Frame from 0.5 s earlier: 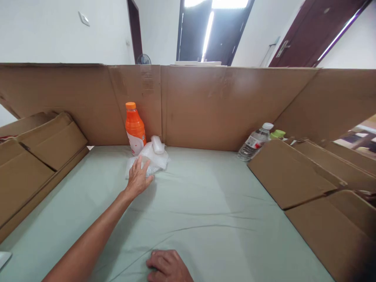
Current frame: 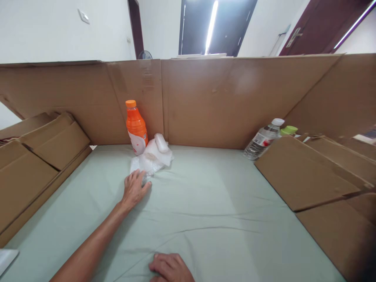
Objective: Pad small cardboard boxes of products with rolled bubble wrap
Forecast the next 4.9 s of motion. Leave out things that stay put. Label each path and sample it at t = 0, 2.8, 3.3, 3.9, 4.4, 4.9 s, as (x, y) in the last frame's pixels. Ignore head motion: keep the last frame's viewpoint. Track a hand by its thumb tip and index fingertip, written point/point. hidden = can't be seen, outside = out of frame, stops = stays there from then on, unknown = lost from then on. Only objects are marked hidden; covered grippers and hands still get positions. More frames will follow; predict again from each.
small cardboard box with red snack packets: (342, 239) (182, 204) (174, 204) (164, 205) (170, 186) (168, 189)
bubble wrap strip: (161, 144) (161, 144) (189, 141) (235, 202) (229, 199) (228, 215)
left hand: (146, 181)/(144, 171) (149, 224)/(145, 201) unknown

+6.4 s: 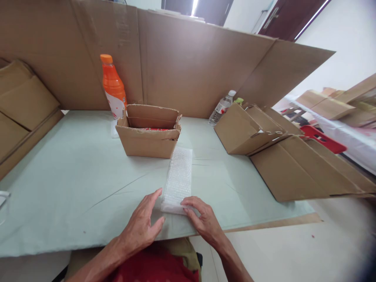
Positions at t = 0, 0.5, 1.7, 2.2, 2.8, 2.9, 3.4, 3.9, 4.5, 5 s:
bubble wrap strip: (178, 182) (178, 190) (175, 189) (170, 193) (167, 197) (166, 196) (162, 204) (182, 170) (146, 140) (156, 137)
left hand: (158, 216)/(162, 191) (163, 214)/(168, 194) (163, 206)/(167, 188) (159, 207)/(165, 190) (155, 202)/(162, 185) (156, 198)/(160, 182) (153, 207)/(152, 182) (123, 143)/(124, 120) (125, 141)/(129, 127) (123, 146)/(116, 134)
right hand: (187, 207)/(181, 207) (190, 210)/(187, 205) (184, 221)/(178, 211) (183, 213)/(178, 203) (177, 209)/(173, 199) (175, 210)/(170, 200) (170, 212)/(170, 194) (188, 173)/(186, 170) (154, 137)/(154, 140) (182, 144)/(184, 138)

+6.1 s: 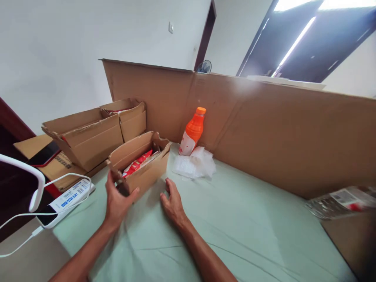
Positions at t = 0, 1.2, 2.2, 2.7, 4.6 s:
small cardboard box with red snack packets: (140, 166) (144, 132) (142, 135) stops
left hand: (138, 185)/(112, 168) (149, 155)/(143, 148) (167, 233)/(174, 212) outside (194, 167)/(195, 159)
right hand: (163, 194)/(165, 178) (164, 198)/(160, 190) outside unknown

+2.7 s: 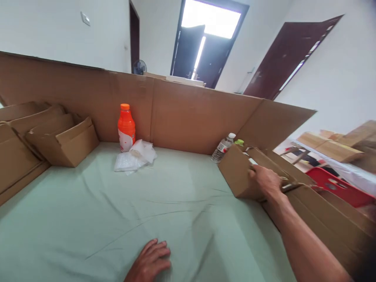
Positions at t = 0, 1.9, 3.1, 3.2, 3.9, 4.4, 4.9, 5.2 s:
small cardboard box with white carton: hidden hidden (168, 199) (169, 198) (159, 185) (162, 177) (155, 178) (155, 178)
bubble wrap strip: (142, 152) (142, 153) (66, 235) (67, 223) (93, 242) (128, 215) (130, 253) (135, 267)
left hand: (166, 280)/(172, 267) (134, 157)/(134, 150) (45, 225)/(44, 218) (44, 216)/(44, 208) (80, 225)/(85, 212) (116, 199)/(117, 190) (122, 238)/(127, 218) outside/(131, 251)

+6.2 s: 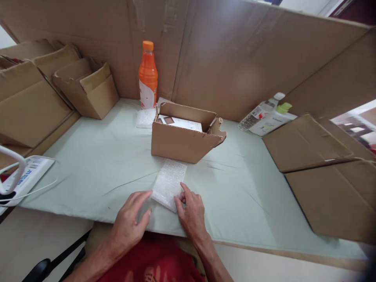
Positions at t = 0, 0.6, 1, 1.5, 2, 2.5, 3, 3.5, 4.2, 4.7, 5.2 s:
small cardboard box with white carton: (184, 134) (184, 134) (184, 134) (184, 134) (184, 134) (184, 134) (187, 134) (185, 134) (185, 137) (147, 148) (68, 127)
bubble wrap strip: (169, 185) (171, 188) (170, 191) (170, 195) (157, 200) (182, 190) (212, 131) (208, 131) stops
left hand: (148, 208)/(152, 192) (154, 206)/(163, 204) (159, 199)/(167, 193) (159, 198)/(169, 191) (157, 198)/(150, 179) (162, 180)/(163, 169) (157, 160)/(159, 154) (158, 159)/(160, 154) (161, 156)/(155, 143) (125, 192)/(116, 180) (88, 163)/(68, 157)
right hand: (178, 195)/(179, 183) (175, 207)/(167, 204) (176, 218)/(172, 206) (177, 209)/(175, 197) (173, 207)/(167, 202) (194, 191)/(191, 187) (218, 125)/(216, 128) (211, 125)/(205, 127) (203, 159)/(203, 152) (173, 166)/(172, 156) (104, 133)/(102, 112)

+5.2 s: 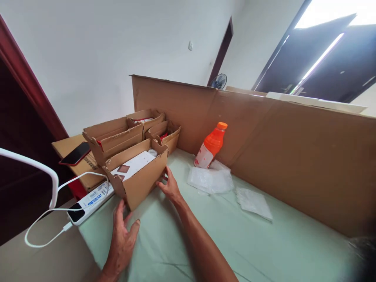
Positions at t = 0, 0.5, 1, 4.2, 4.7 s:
small cardboard box with white carton: (137, 172) (136, 160) (129, 161) stops
small cardboard box with white carton: hidden hidden hidden (255, 263) (233, 248)
left hand: (137, 215)/(124, 198) (138, 192)/(125, 179) (145, 222)/(139, 206) (216, 274)/(206, 243) (193, 247)/(188, 228)
right hand: (157, 182)/(162, 163) (142, 193)/(144, 177) (139, 203)/(139, 191) outside (266, 219)/(262, 212)

